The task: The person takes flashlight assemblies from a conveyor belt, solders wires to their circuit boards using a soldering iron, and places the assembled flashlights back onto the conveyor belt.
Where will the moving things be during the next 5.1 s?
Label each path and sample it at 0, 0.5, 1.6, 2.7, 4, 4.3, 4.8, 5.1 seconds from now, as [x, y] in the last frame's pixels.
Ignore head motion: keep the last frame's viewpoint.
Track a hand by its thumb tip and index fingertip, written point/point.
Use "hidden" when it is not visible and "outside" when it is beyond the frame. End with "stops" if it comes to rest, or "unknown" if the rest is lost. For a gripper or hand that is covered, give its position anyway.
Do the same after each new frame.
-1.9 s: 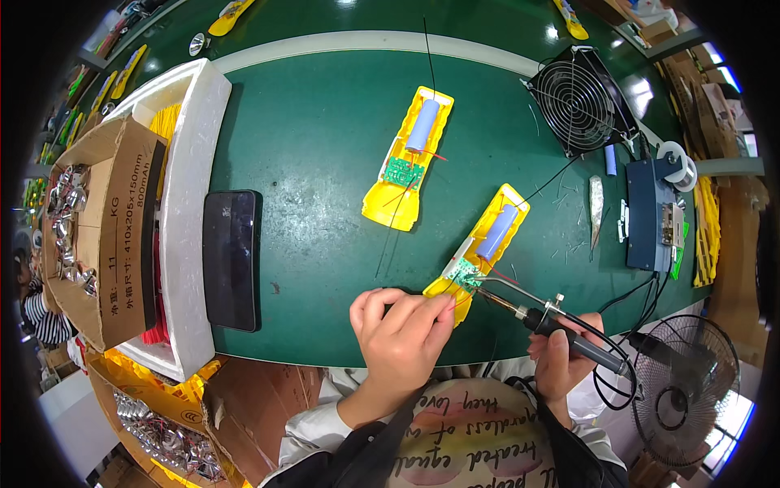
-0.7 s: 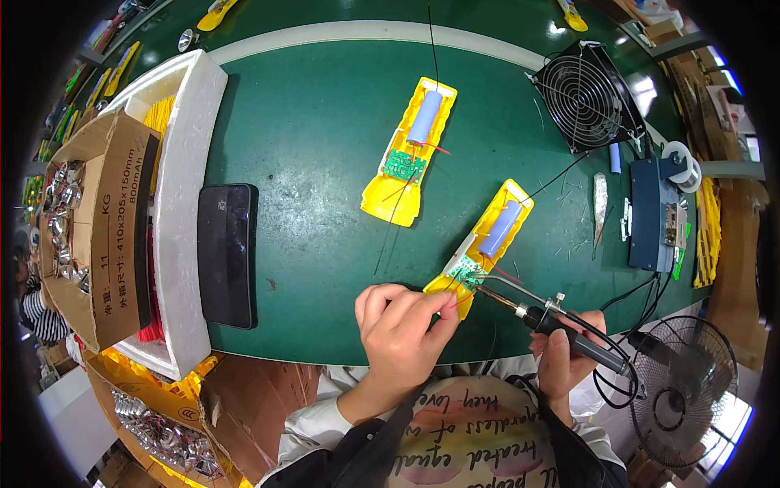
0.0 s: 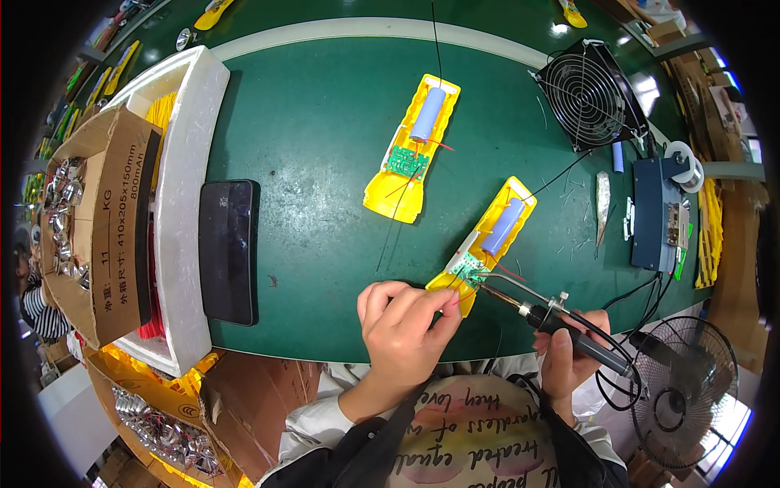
soldering iron: [564, 329] [594, 330] [608, 295] [612, 295] [613, 344] stops
yellow flashlight assembly: [483, 246] [483, 246] [454, 236] outside outside stops
right hand: [562, 329]/[570, 316] [607, 339]/[609, 326] [617, 296]/[613, 289] [616, 290]/[618, 292] [615, 340]/[615, 339] [610, 343]/[610, 342] stops

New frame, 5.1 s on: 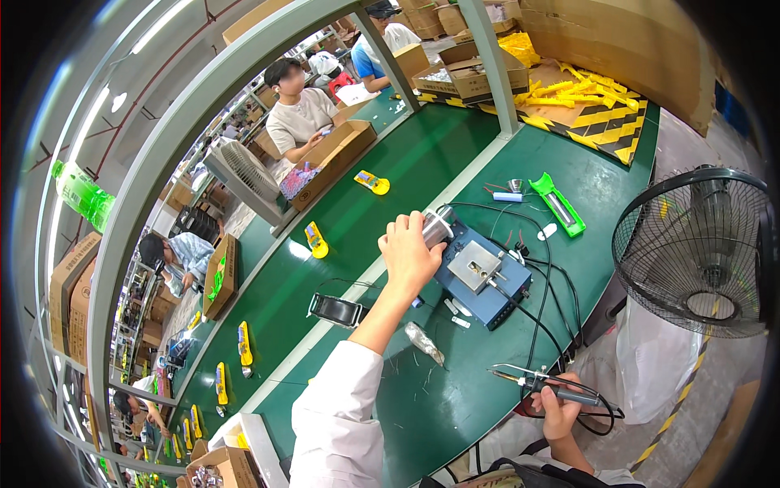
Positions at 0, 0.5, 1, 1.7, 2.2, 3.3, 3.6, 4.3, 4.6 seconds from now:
soldering iron: [552, 386] [535, 380] [488, 373] [480, 373] [484, 377] [485, 371] [472, 371] [469, 385] [474, 382]
yellow flashlight assembly: [353, 403] [353, 403] [353, 403] [353, 403] [358, 400] [367, 425] stops
left hand: [439, 245]/[423, 220] [393, 325]/[377, 293] [285, 472]/[278, 463] [346, 452]/[339, 444] [383, 432]/[363, 426] outside [211, 478]/[198, 478] [223, 477]/[210, 469] [196, 484]/[184, 479]
right hand: [545, 387]/[552, 381] [531, 378]/[538, 371] [487, 372]/[492, 367] [480, 369]/[485, 366] [482, 375]/[488, 370] [488, 370]/[491, 361] [477, 366]/[478, 358] [467, 382]/[473, 376] [474, 379]/[478, 372]

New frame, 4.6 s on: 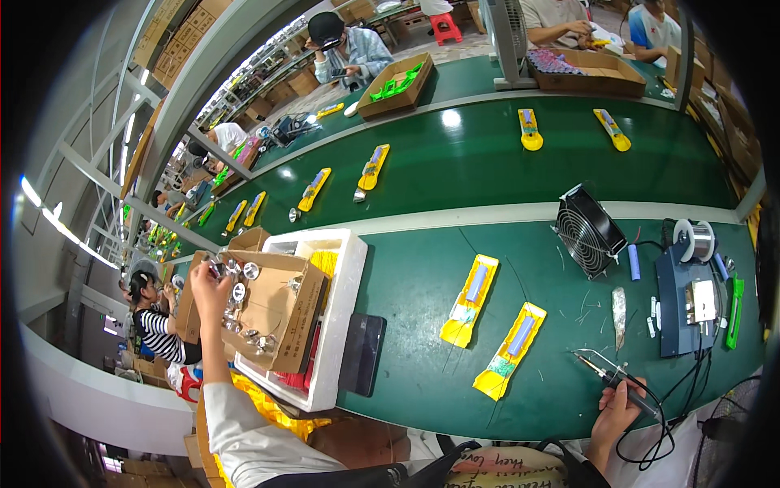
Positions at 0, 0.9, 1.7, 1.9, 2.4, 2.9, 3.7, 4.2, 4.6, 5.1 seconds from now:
soldering iron: [618, 384] [619, 382] [605, 394] [585, 400] [567, 401] [566, 399] [565, 399] [564, 400] [588, 404] [619, 396]
bunch of silver reflectors: [221, 270] [413, 320] stops
left hand: [226, 280]/[214, 268] [409, 344]/[406, 319] [482, 386]/[481, 381] [488, 381]/[487, 377] [493, 384]/[491, 378] [493, 384]/[491, 378] [493, 384]/[492, 377] [493, 383]/[491, 376] [493, 384]/[492, 377] [476, 389]/[476, 377]
right hand: [623, 382]/[626, 378] [625, 383]/[629, 378] [610, 388]/[613, 388] [590, 398]/[598, 394] [566, 402]/[578, 396] [563, 401]/[576, 395] [562, 400]/[575, 396] [562, 401]/[575, 395] [587, 405]/[598, 400] [622, 398]/[628, 393]

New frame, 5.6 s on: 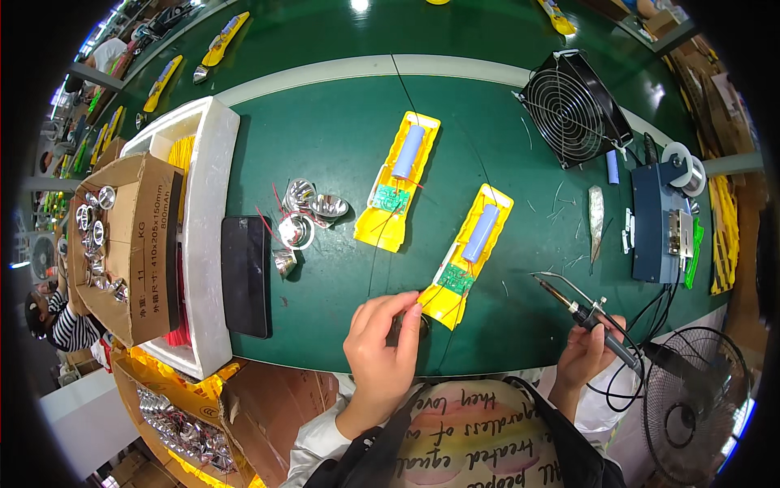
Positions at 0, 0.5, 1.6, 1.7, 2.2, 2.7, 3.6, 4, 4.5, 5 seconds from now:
soldering iron: [592, 321] [590, 322] [549, 326] [548, 326] [548, 328] [555, 329] [543, 327] [548, 332] [561, 329] [589, 314]
silver reflector with wires: [408, 327] [420, 331] [432, 331] [431, 332] [431, 332] [428, 333] [426, 335] [427, 334] [426, 327] [379, 216]
left hand: [416, 309]/[410, 296] [436, 311]/[434, 306] [443, 310]/[438, 309] [443, 311]/[438, 310] [443, 310]/[438, 309] [440, 309]/[437, 308] [439, 311]/[436, 309] [437, 309]/[436, 309] [435, 304]/[431, 298] [466, 293]/[433, 264]
right hand: [602, 323]/[604, 316] [600, 320]/[602, 315] [554, 328]/[560, 317] [552, 329]/[558, 318] [554, 330]/[559, 319] [561, 332]/[567, 321] [549, 328]/[556, 320] [554, 335]/[562, 324] [568, 332]/[572, 321] [598, 317]/[598, 312]

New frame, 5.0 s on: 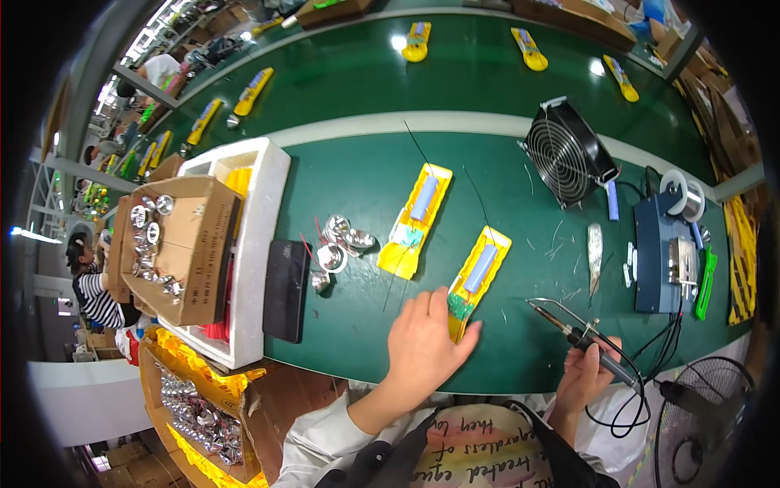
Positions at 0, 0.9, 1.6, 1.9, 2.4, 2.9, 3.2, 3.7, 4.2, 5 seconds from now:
soldering iron: [586, 344] [602, 303] hidden hidden hidden hidden [616, 307] [630, 338] [617, 342] [616, 345]
yellow flashlight assembly: [475, 281] [376, 50] [340, 64] stops
yellow flashlight assembly: [417, 41] [417, 41] [412, 49] [450, 64] [477, 284] stops
bunch of silver reflectors: hidden hidden hidden hidden [109, 250] [149, 216] [153, 215] [99, 210] [305, 222] [314, 203]
silver reflector with wires: [403, 257] [339, 88] [313, 100] stops
left hand: [469, 318]/[442, 292] [386, 61]/[368, 53] [415, 57]/[408, 58] [455, 88]/[435, 86] [465, 335]/[442, 311] [170, 218]/[149, 210] [167, 225]/[148, 213] [114, 205]/[99, 204] [325, 237]/[306, 210] [353, 238]/[346, 226]
right hand: [594, 346]/[596, 342] [626, 334]/[627, 333] [635, 320]/[635, 322] [638, 319]/[635, 318] [648, 337]/[640, 336] [637, 339]/[632, 340] [628, 326]/[625, 329] [634, 336]/[631, 333] [626, 344]/[624, 339] [622, 347]/[621, 341]

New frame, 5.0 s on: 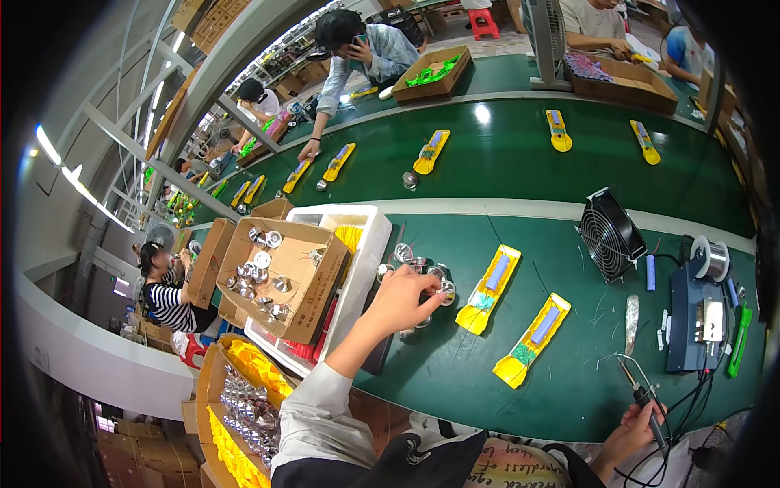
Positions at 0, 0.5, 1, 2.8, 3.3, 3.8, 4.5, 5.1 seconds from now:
soldering iron: [646, 404] [647, 411] [632, 396] [579, 403] [574, 404] [584, 408] [611, 406] [603, 403]
silver reflector with wires: [445, 293] [427, 317] hidden hidden hidden hidden hidden hidden
left hand: [438, 298]/[433, 287] [422, 341]/[430, 332] [489, 381]/[489, 375] [512, 373]/[508, 371] [511, 373]/[508, 371] [511, 372]/[508, 370] [488, 374]/[495, 360] [506, 373]/[503, 369]
right hand: [651, 405]/[651, 400] [654, 409]/[654, 406] [641, 394]/[642, 392] [576, 398]/[585, 395] [569, 402]/[583, 400] [582, 407]/[594, 404] [614, 402]/[618, 403] [606, 404]/[612, 400]

